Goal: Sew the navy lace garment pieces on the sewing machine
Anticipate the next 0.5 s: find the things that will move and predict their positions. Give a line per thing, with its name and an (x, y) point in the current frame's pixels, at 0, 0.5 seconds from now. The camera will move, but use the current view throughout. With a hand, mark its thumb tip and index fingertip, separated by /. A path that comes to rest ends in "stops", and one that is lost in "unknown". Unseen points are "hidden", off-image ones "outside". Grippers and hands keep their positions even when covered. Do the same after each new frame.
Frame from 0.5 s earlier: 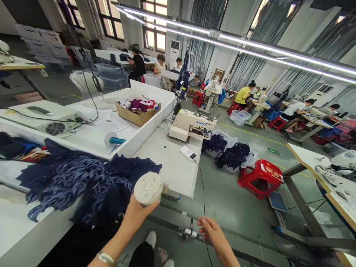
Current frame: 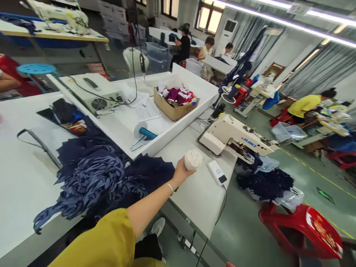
white lidded drink cup: (192, 161) (194, 154)
left hand: (195, 171)/(189, 158) (178, 176)/(173, 164)

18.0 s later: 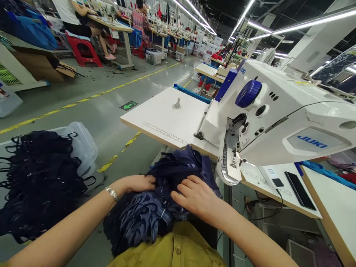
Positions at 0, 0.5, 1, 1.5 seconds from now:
bundle of navy lace garment pieces: (159, 197) (164, 202) (169, 199) (169, 200)
right hand: (183, 195)/(177, 195) (182, 206)/(175, 204) (182, 210)/(176, 205) (182, 209)/(174, 204)

